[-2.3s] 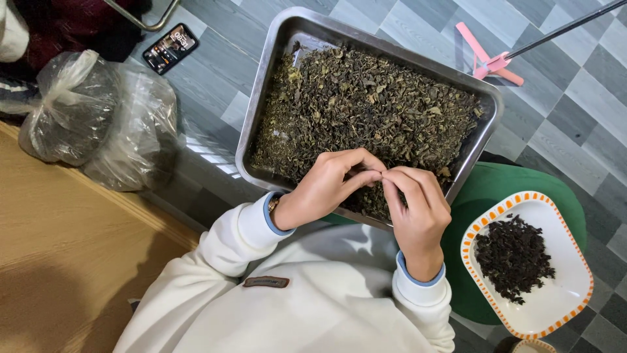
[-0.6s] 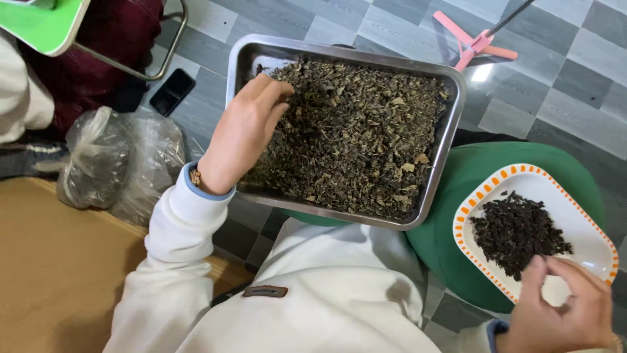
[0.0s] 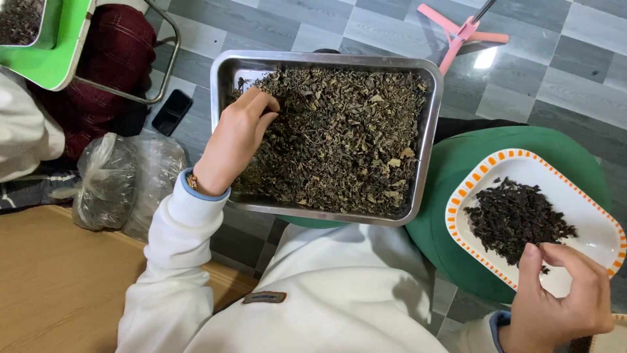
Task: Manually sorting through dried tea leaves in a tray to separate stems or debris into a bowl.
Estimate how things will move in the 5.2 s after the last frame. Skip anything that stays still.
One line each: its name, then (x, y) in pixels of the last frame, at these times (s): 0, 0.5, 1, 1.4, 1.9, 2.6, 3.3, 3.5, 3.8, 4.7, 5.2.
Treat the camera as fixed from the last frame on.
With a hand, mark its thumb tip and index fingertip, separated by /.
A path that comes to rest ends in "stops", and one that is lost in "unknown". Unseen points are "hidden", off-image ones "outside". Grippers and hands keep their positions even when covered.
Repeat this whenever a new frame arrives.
dark dried tea leaf piece: hidden hidden (291, 132) (319, 160) (320, 162) hidden hidden hidden hidden hidden hidden
left hand: (273, 117)/(274, 109) (278, 118)/(279, 107) (286, 136)/(287, 123) (315, 160)/(319, 154) (317, 164)/(321, 156) (324, 174)/(326, 174) (341, 198)/(339, 194) (342, 197)/(339, 194) (323, 172)/(323, 143) (306, 154)/(314, 144) (306, 150)/(318, 151)
right hand: (536, 247)/(552, 252) (528, 245)/(545, 248) (455, 229)/(468, 228) (328, 179)/(336, 161) (326, 160)/(323, 161) (360, 164)/(311, 153) (491, 210)/(473, 239) (529, 226)/(509, 238) (545, 219)/(535, 212) (475, 224)/(496, 200) (506, 209)/(504, 206)

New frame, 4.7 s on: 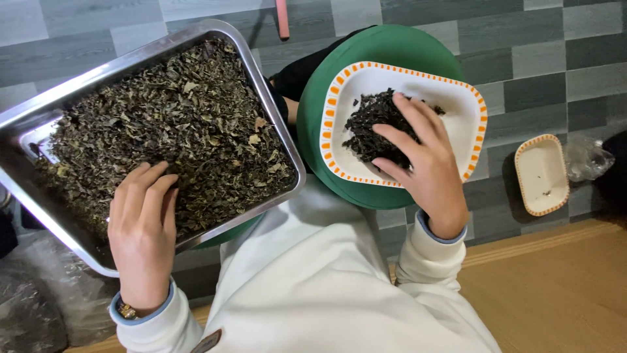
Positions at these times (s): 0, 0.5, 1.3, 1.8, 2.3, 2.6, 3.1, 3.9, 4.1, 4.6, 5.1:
left hand: (175, 191)/(173, 178) (173, 187)/(181, 183) (173, 187)/(180, 185) (175, 189)/(181, 186) (177, 187)/(181, 186) (182, 187)/(181, 186) (181, 189)/(179, 185) (181, 190)/(180, 187) (182, 190)/(181, 189) (185, 187)/(182, 185) (183, 195)/(183, 195)
right hand: (377, 161)/(379, 130) (394, 132)/(390, 131) (406, 152)/(415, 154) (400, 155)/(411, 154) (400, 154)/(403, 156) (400, 153)/(403, 156) (406, 153)/(410, 157) (419, 148)/(424, 139) (424, 156)/(427, 147) (425, 157)/(428, 152) (296, 210)/(294, 207)

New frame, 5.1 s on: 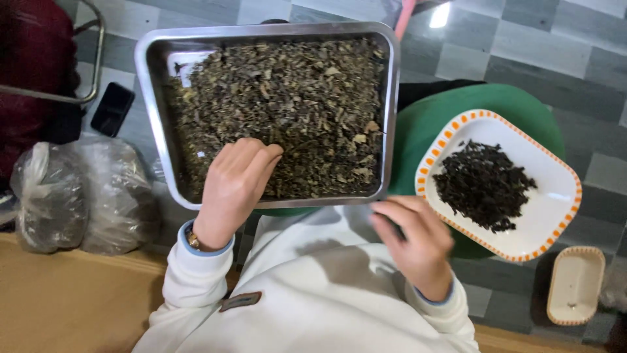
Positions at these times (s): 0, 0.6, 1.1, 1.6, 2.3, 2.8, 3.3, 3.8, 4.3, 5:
left hand: (278, 151)/(280, 151) (274, 134)/(272, 130) (281, 134)/(278, 128) (287, 135)/(284, 125) (289, 128)/(287, 128) (285, 144)/(291, 148) (326, 185)/(324, 187) (273, 158)/(273, 157) (252, 159)/(254, 156) (258, 156)/(262, 155)
right hand: (372, 209)/(373, 205) (330, 185)/(330, 187) (333, 189)/(332, 189) (332, 190)/(331, 189) (332, 189)/(331, 189) (333, 189)/(332, 188) (336, 187)/(337, 191) (384, 202)/(384, 204) (526, 224)/(529, 228) (485, 219)/(489, 221)

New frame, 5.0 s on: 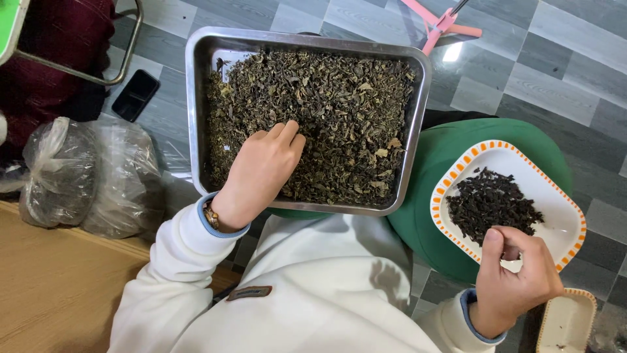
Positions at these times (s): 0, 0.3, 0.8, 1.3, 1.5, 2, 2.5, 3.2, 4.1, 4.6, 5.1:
left hand: (285, 149)/(290, 148) (284, 148)/(289, 145) (286, 153)/(286, 143) (268, 151)/(260, 144) (259, 148)/(256, 144) (284, 153)/(281, 149) (282, 149)/(280, 145) (336, 182)/(340, 182) (324, 156)/(334, 99) (283, 148)/(310, 124) (297, 166)/(310, 154)
right hand: (496, 232)/(500, 234) (491, 230)/(496, 234) (487, 228)/(493, 230) (487, 227)/(491, 229) (485, 227)/(490, 226) (487, 227)/(491, 229) (481, 225)/(487, 226) (344, 183)/(341, 181) (520, 230)/(526, 217) (496, 224)/(503, 215) (490, 223)/(496, 215)

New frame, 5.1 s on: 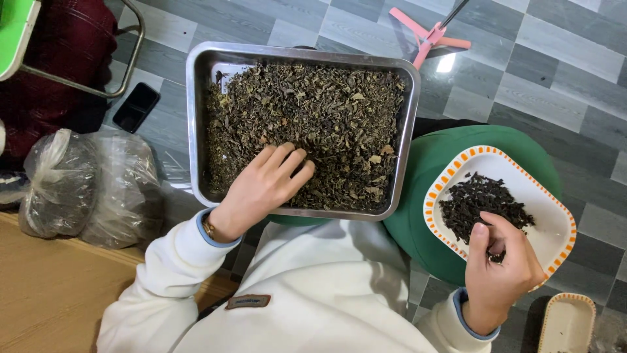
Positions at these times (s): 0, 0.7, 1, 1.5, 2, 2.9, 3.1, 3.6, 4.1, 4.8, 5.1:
dried tea leaf with stem: hidden hidden hidden hidden hidden (312, 159) (336, 180) (353, 186) stops
left hand: (293, 173)/(306, 161) (287, 108)/(281, 102) (273, 104)/(280, 103) (278, 105)/(282, 105) (285, 106)/(281, 108) (310, 164)/(306, 154) (332, 175)/(334, 168) (351, 192)/(352, 190) (350, 184)/(352, 185) stops
right hand: (481, 226)/(486, 218) (483, 232)/(487, 223) (485, 231)/(490, 224) (483, 233)/(489, 224) (480, 234)/(485, 227) (365, 220)/(368, 196) (349, 205)/(342, 179) (361, 195)/(353, 183) (360, 183)/(356, 184) stops

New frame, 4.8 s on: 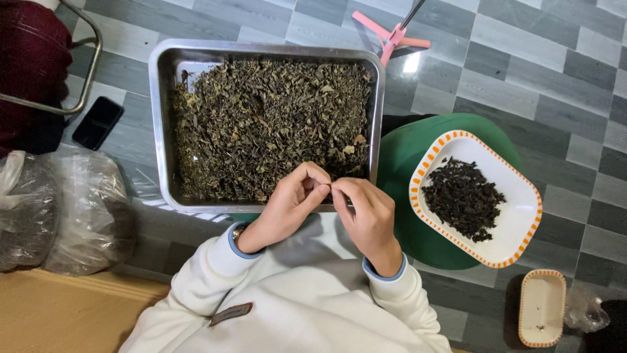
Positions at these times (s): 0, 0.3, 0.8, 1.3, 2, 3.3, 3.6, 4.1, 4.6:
dried tea leaf with stem: (330, 184) (329, 185) (322, 171) (334, 180) hidden hidden hidden hidden hidden
dark dried tea leaf piece: hidden hidden hidden hidden hidden hidden hidden (312, 164) (331, 166)
left hand: (326, 185)/(329, 186) (326, 186)/(329, 187) (312, 166)/(323, 167) (312, 164)/(318, 169) (363, 222)/(371, 198) (239, 98)/(250, 92) (239, 106)/(251, 100) (306, 163)/(310, 158) (325, 167)/(330, 159)
right hand: (336, 183)/(333, 186) (335, 183)/(334, 185) (338, 179)/(337, 182) (343, 182)/(339, 184) (367, 175)/(323, 173) (465, 200)/(467, 199) (452, 206)/(453, 203) (341, 183)/(336, 171) (335, 165)/(332, 168)

